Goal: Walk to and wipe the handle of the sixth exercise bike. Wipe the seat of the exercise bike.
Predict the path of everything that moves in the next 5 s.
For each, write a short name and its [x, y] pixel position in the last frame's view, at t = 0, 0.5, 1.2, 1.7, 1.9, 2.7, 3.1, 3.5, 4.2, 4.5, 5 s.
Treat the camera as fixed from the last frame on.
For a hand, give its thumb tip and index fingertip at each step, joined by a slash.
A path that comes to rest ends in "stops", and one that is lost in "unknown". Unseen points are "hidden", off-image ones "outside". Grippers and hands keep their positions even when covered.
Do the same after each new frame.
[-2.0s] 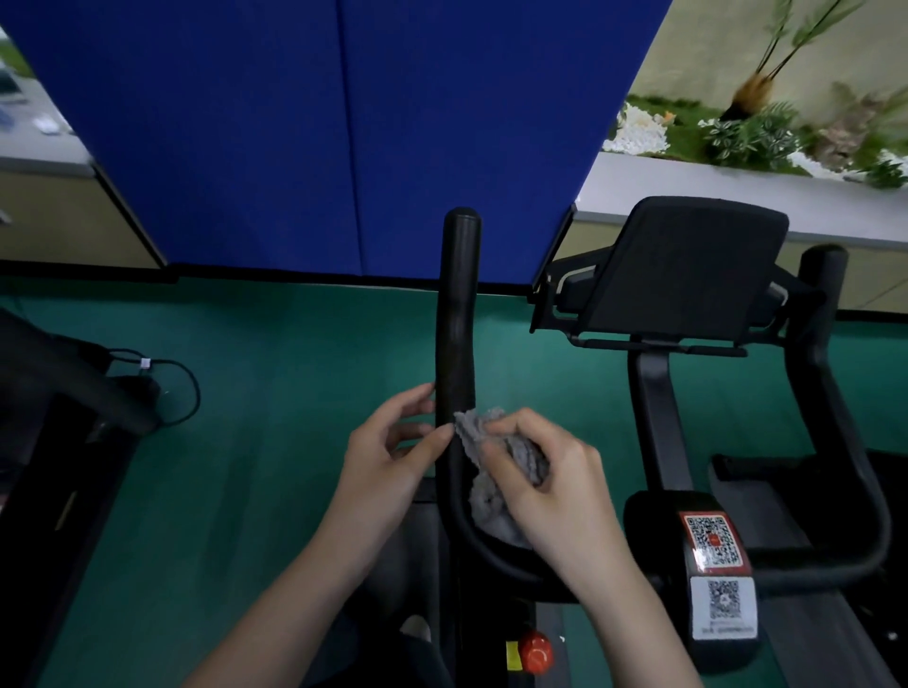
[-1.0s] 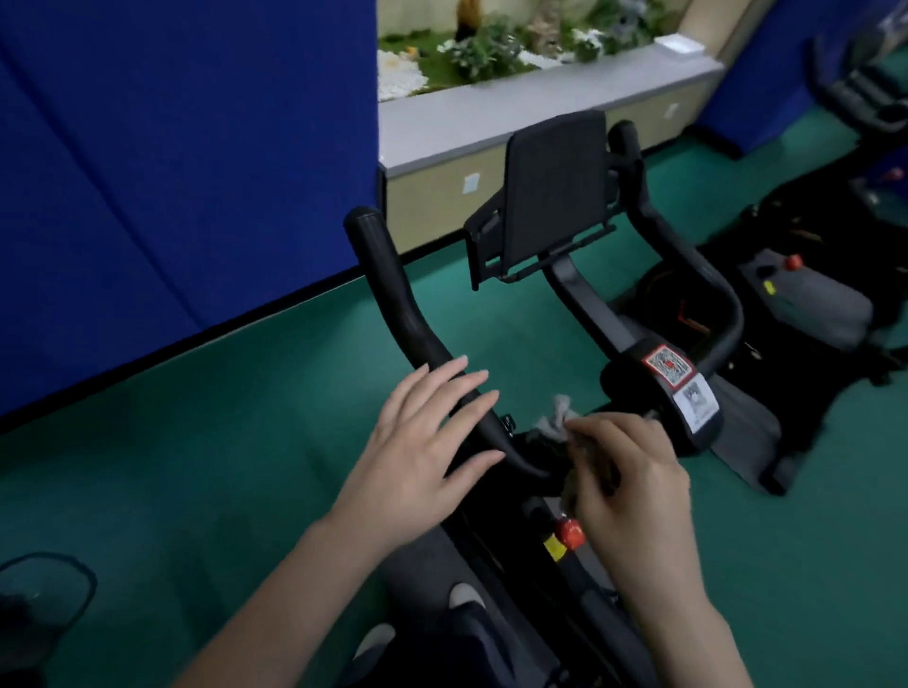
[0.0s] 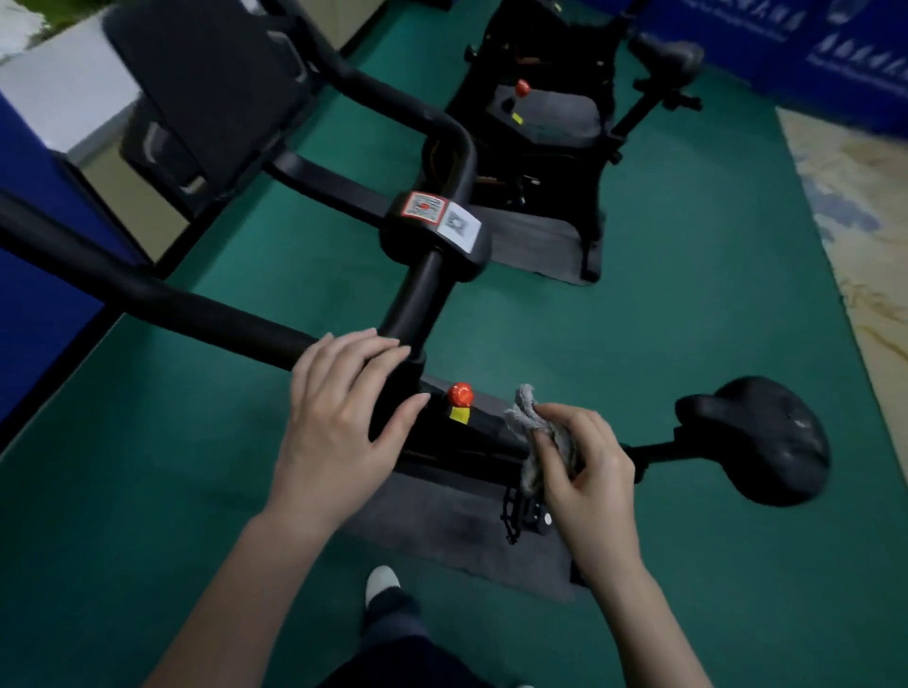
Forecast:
grey cleaning cloth: [536, 437] [795, 682] outside outside outside outside outside outside [782, 378] [737, 414] [731, 438]
left hand: [418, 390]/[401, 351] [677, 630]/[632, 559] outside/[879, 663] outside/[877, 518] [897, 529]/[853, 485] outside/[880, 488] outside/[879, 500] [864, 471]/[810, 468] [811, 460]/[766, 472] [812, 467]/[762, 482] [800, 474]/[770, 473]
right hand: [538, 433]/[533, 414] [792, 674]/[791, 650] outside outside outside outside outside outside [784, 372]/[773, 371] [739, 403]/[732, 411] [729, 423]/[727, 434]

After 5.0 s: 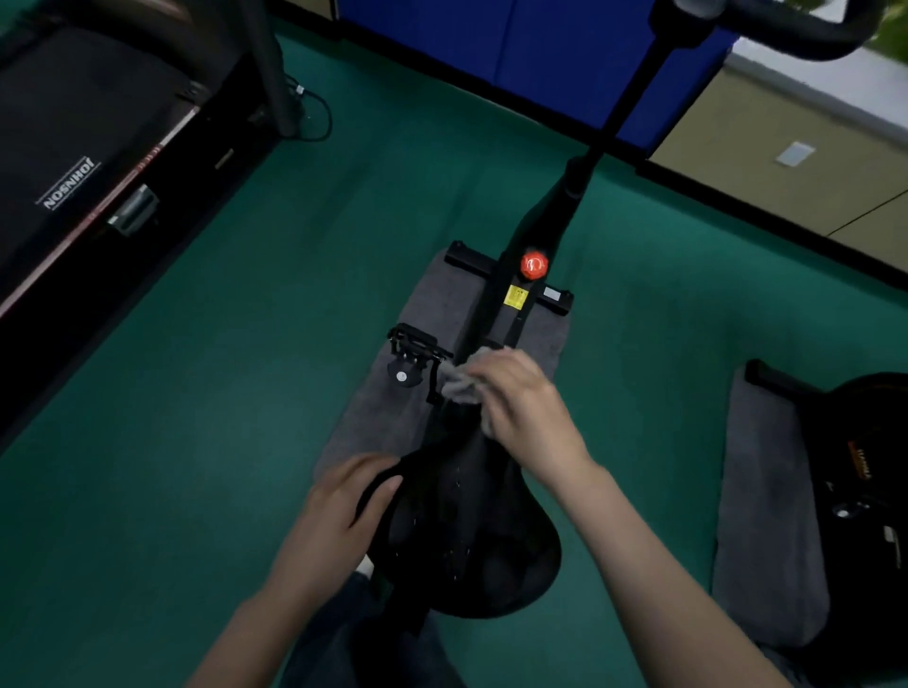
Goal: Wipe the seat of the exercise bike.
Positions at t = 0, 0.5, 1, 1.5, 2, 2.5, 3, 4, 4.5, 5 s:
grey cleaning cloth: [463, 383] [461, 385] [531, 389] [526, 490] [544, 529] [553, 548] [526, 520] [419, 472] [387, 481] [364, 529]
left hand: [398, 479]/[407, 464] [399, 466]/[409, 459] [413, 459]/[428, 450] [413, 463]/[432, 454] [423, 589]/[399, 451] [411, 621]/[409, 455] [404, 617]/[408, 461] [406, 608]/[398, 453] [411, 601]/[379, 461] [429, 623]/[383, 499]
right hand: [484, 389]/[469, 375] [466, 377]/[463, 371] [537, 383]/[530, 375] [529, 485]/[522, 468] [548, 528]/[543, 504] [553, 559]/[558, 531] [535, 535]/[540, 509] [421, 506]/[416, 473] [400, 506]/[384, 490] [392, 544]/[369, 541]

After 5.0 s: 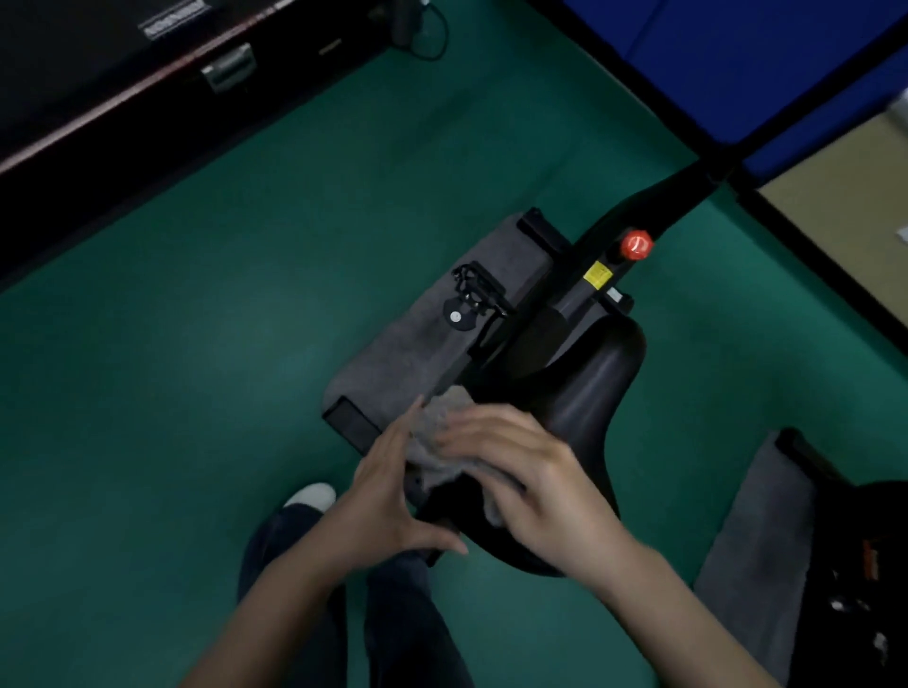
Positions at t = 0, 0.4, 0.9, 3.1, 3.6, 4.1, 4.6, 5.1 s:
grey cleaning cloth: [440, 433] [426, 462] [438, 403] hidden hidden [395, 507] outside outside
left hand: [475, 554]/[446, 415] [491, 536]/[455, 427] [488, 546]/[424, 424] [447, 519]/[472, 390] [435, 491]/[473, 387] [429, 467]/[463, 383] [439, 511]/[473, 439] outside
right hand: [466, 458]/[442, 446] [451, 476]/[428, 471] [449, 391]/[434, 389] unknown

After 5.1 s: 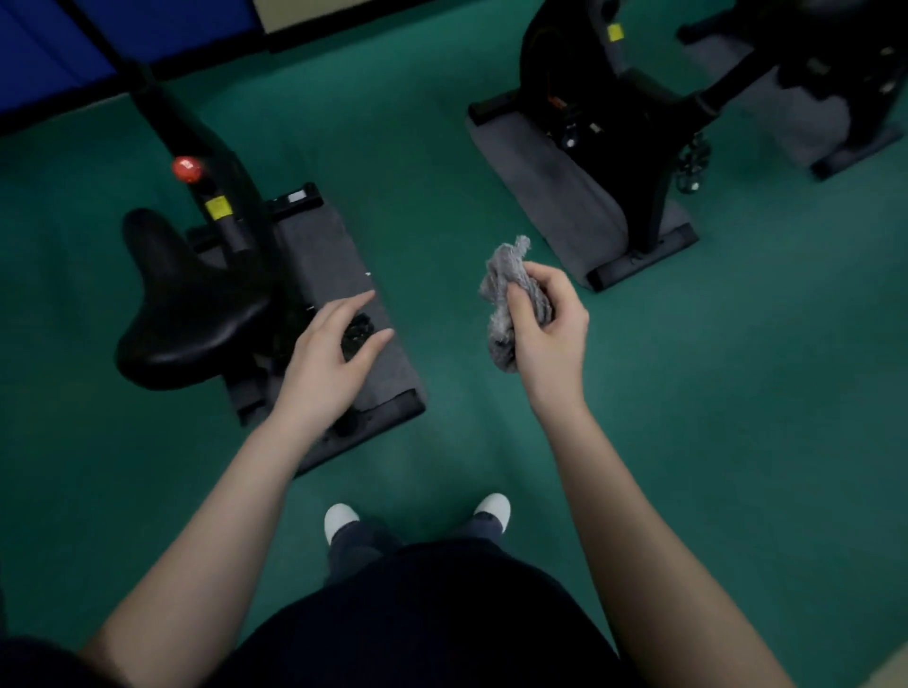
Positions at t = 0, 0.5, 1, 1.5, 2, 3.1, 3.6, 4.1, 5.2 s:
grey cleaning cloth: [511, 301] [821, 299] outside outside outside outside outside outside outside
left hand: [388, 331]/[373, 293] [605, 283]/[583, 246] [741, 162]/[714, 144] [841, 108]/[807, 100] outside/[897, 67] outside outside outside outside
right hand: [515, 288]/[513, 273] [829, 284]/[842, 267] outside outside outside outside outside outside outside

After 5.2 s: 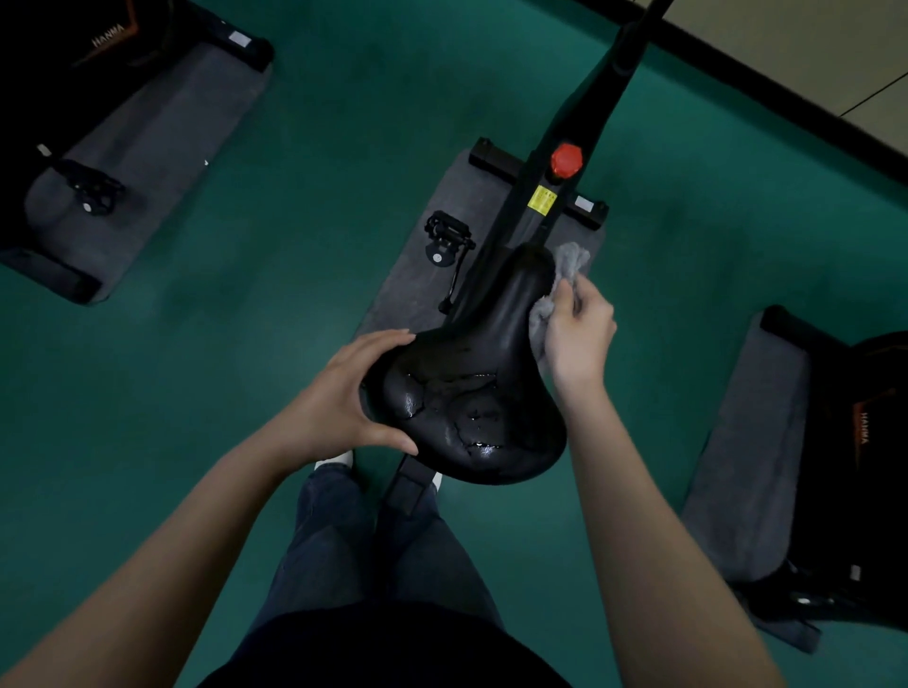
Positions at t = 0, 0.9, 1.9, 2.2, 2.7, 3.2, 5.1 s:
grey cleaning cloth: [558, 291] [535, 396] [467, 355] [469, 379] [499, 434] [583, 418] [433, 436]
left hand: [419, 453]/[417, 338] [416, 451]/[418, 341] [413, 454]/[412, 337] [398, 452]/[406, 333] [385, 442]/[408, 336] [387, 441]/[409, 338] [369, 402]/[395, 337]
right hand: [568, 286]/[569, 312] [549, 413]/[543, 383] [475, 397]/[470, 357] [477, 422]/[477, 375] [489, 463]/[507, 433] [585, 429]/[577, 411] [409, 447]/[438, 439]

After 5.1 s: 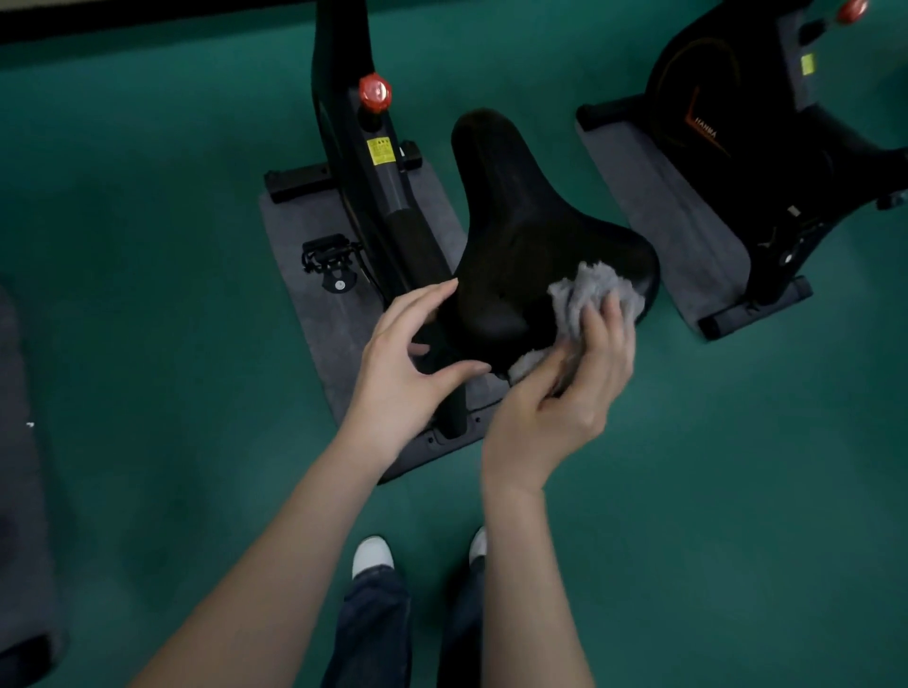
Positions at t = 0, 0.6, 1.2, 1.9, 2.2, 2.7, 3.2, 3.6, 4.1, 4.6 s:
grey cleaning cloth: [585, 309] [460, 283] [427, 328] [543, 363] [634, 319] [720, 286] [856, 326] outside outside outside
left hand: [487, 362]/[460, 275] [481, 361]/[449, 309] [514, 377]/[458, 349] [519, 375]/[478, 359] [538, 375]/[477, 356] [537, 391]/[464, 354] [606, 332]/[554, 256] outside/[881, 305] outside outside
right hand: [574, 343]/[593, 306] [499, 324]/[461, 293] [426, 310]/[415, 331] [547, 356]/[539, 373] [640, 306]/[628, 325] [716, 284]/[709, 273] [847, 314]/[863, 294] outside outside outside

